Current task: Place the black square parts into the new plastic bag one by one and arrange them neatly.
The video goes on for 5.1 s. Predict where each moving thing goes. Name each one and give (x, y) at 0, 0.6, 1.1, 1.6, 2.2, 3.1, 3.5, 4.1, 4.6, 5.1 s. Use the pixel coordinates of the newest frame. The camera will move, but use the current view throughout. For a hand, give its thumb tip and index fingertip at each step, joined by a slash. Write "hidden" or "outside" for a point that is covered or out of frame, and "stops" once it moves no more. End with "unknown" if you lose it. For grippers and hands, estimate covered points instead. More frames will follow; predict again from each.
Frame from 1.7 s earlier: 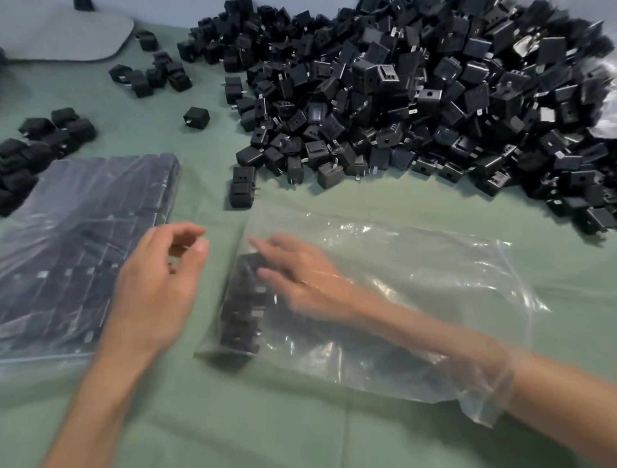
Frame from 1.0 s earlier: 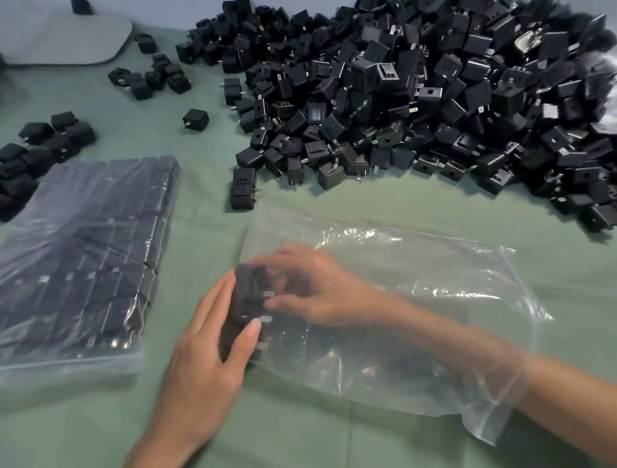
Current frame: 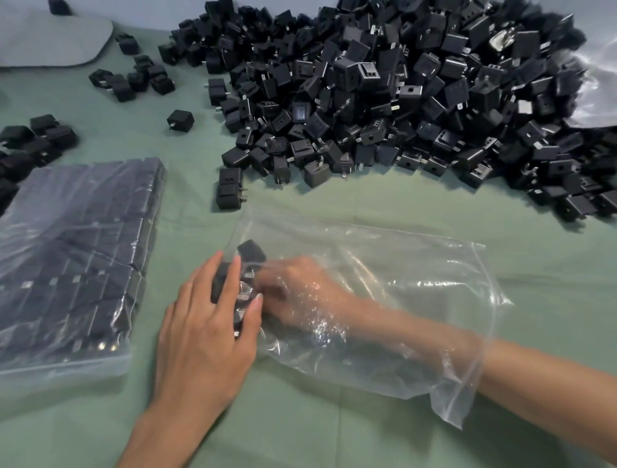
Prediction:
clear zip plastic bag: (359, 309) (359, 304) (363, 303) (357, 295) (354, 297) (350, 295) (348, 298) (344, 296) stops
black plug adapter: (252, 254) (252, 254) (252, 254) (252, 254) (252, 254) (252, 254) (258, 238) (245, 246) (240, 242) (241, 257)
black plug adapter: (226, 278) hidden hidden (240, 266) (236, 259) (236, 259) (241, 259) (227, 270) (221, 266) hidden
black plug adapter: hidden hidden hidden (234, 289) (225, 282) (218, 294) (220, 291) (212, 292) (208, 289) hidden
black plug adapter: hidden hidden hidden hidden (208, 309) (198, 325) (208, 320) hidden hidden hidden
left hand: (254, 296)/(233, 261) (257, 274)/(250, 230) (263, 269)/(256, 215) (260, 290)/(239, 221) (226, 314)/(210, 297) (217, 307)/(205, 268) (235, 294)/(220, 262) (241, 265)/(224, 239) (234, 271)/(214, 233) (240, 259)/(229, 214)
right hand: (258, 292)/(255, 295) (259, 297)/(261, 297) (257, 335)/(259, 329) (259, 306)/(256, 301) (227, 315)/(256, 308) (239, 295)/(232, 288) (259, 269)/(253, 246) (246, 278)/(230, 257) (258, 247)/(242, 219) (268, 258)/(232, 239)

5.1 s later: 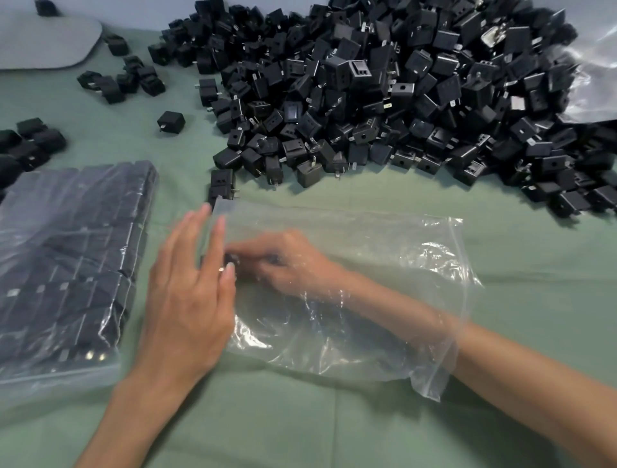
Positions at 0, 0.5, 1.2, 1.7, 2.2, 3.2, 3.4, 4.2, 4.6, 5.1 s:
clear zip plastic bag: (337, 294) (329, 293) (323, 284) (329, 286) (337, 290) (337, 295) (335, 296) (334, 296) (329, 293) (326, 289)
black plug adapter: (470, 172) (470, 172) (475, 183) (367, 265) (315, 258) (217, 244) (214, 246) (214, 255) (208, 250) (217, 242)
left hand: (232, 262)/(220, 217) (272, 283)/(240, 214) (265, 278)/(241, 216) (240, 263)/(226, 205) (253, 275)/(238, 217) (240, 261)/(206, 219) (249, 278)/(198, 215) (214, 261)/(210, 263) (195, 257)/(190, 231) (271, 307)/(234, 225)
right hand: (261, 260)/(224, 242) (275, 272)/(253, 233) (464, 192)/(471, 174) (376, 273)/(346, 248) (238, 241)/(231, 237) (232, 257)/(223, 228) (228, 262)/(215, 222) (231, 261)/(206, 231) (230, 261)/(213, 244) (356, 273)/(326, 248)

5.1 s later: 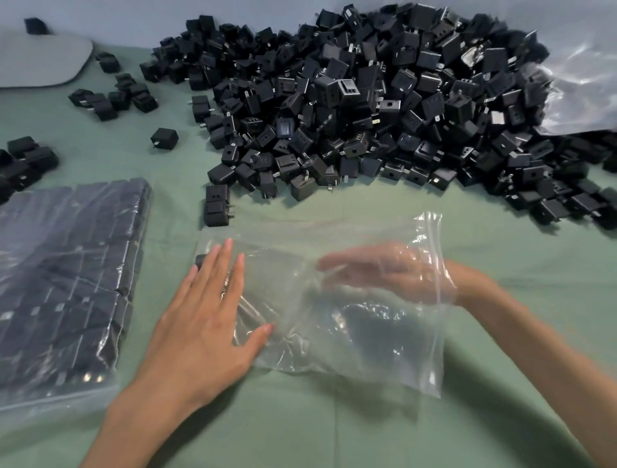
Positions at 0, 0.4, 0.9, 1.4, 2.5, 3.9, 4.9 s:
clear zip plastic bag: (323, 301) (338, 301) (330, 313) (330, 313) (344, 307) (328, 306) (338, 310)
black plug adapter: hidden hidden (448, 164) (478, 213) (251, 244) hidden hidden
black plug adapter: hidden hidden hidden hidden (430, 189) (430, 189) (273, 256)
left hand: (270, 322)/(231, 241) (272, 319)/(237, 242) (281, 330)/(251, 252) (274, 324)/(250, 251) (279, 330)/(253, 259) (265, 283)/(228, 223) (270, 295)/(230, 230)
right hand: (351, 284)/(321, 260) (448, 318)/(429, 348) (430, 166)/(438, 152) (447, 218)/(455, 210) (266, 253)/(252, 226) (438, 242)/(428, 245) (269, 264)/(249, 234)

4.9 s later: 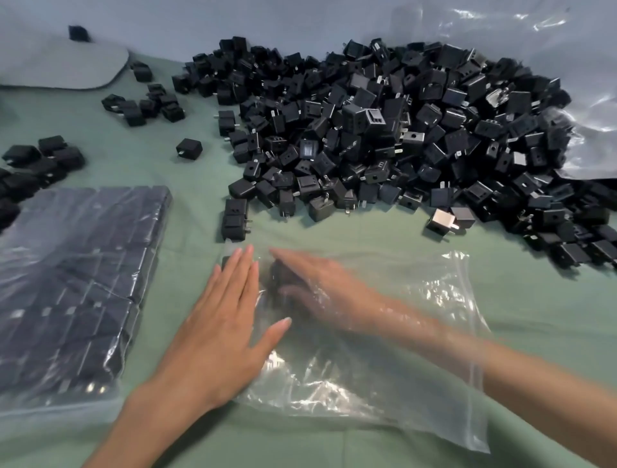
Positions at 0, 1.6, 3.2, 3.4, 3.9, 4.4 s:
clear zip plastic bag: (349, 338) (350, 334) (337, 329) (339, 330) (341, 332) (345, 330)
black plug adapter: (243, 286) (243, 286) (243, 286) (235, 303) (231, 300) hidden
black plug adapter: (287, 276) (273, 271) (234, 252) (236, 253) stops
left hand: (285, 318)/(249, 247) (303, 271)/(291, 272) (158, 254)/(182, 222) (200, 281)/(232, 260) (218, 277)/(240, 257) (255, 309)/(250, 247)
right hand: (283, 284)/(265, 252) (261, 272)/(249, 255) (273, 294)/(260, 256) (266, 313)/(257, 310) (251, 314)/(250, 318) (433, 287)/(430, 291)

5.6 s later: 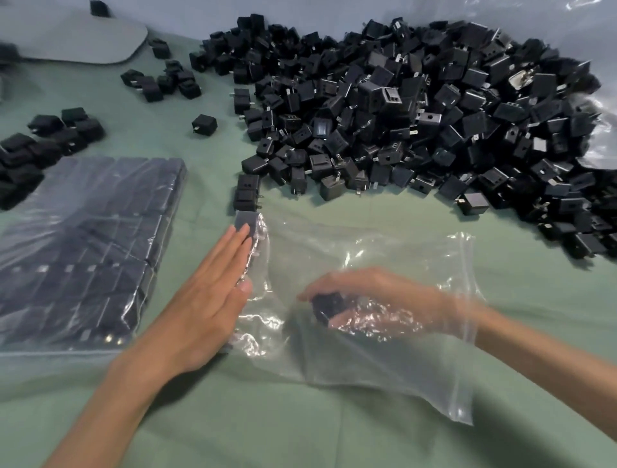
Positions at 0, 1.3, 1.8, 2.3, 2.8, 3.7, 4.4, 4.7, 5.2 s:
clear zip plastic bag: (352, 307) (342, 299) (348, 296) (364, 308) (362, 308) (354, 321) (353, 318) (346, 323) (346, 323)
black plug adapter: (328, 307) hidden hidden (263, 334) (257, 342) (252, 351) hidden hidden hidden
black plug adapter: (473, 203) (473, 203) (473, 203) (473, 203) (473, 203) (473, 203) (473, 203) (465, 208) (496, 356)
left hand: (250, 277)/(252, 228) (441, 412)/(424, 400) (492, 395)/(485, 369) (284, 270)/(273, 232) (268, 275)/(255, 218) (283, 283)/(262, 220) (300, 318)/(266, 225) (304, 316)/(266, 223) (399, 316)/(346, 294)

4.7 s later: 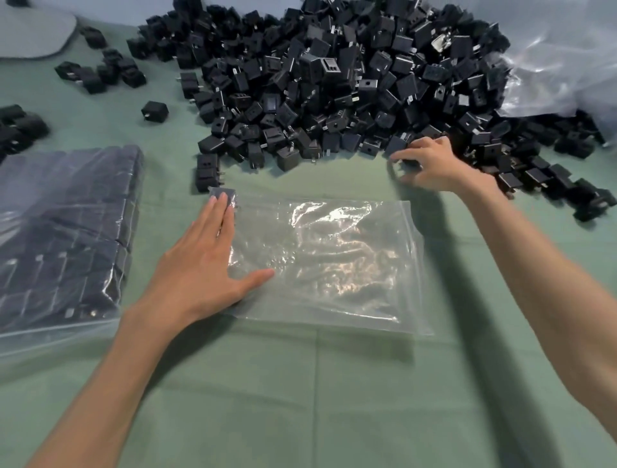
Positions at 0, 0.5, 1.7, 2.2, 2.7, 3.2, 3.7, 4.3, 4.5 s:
black plug adapter: (410, 164) (431, 269) hidden (236, 276) (236, 273) (228, 272) stops
black plug adapter: hidden hidden hidden hidden hidden hidden (513, 176) (377, 243) (343, 238)
left hand: (273, 266)/(229, 193) (343, 237)/(303, 234) (425, 242)/(411, 258) (218, 221)/(204, 200) (236, 241)/(221, 194) (250, 253)/(228, 197) stops
right hand: (402, 177)/(395, 159) (412, 280)/(394, 266) unknown

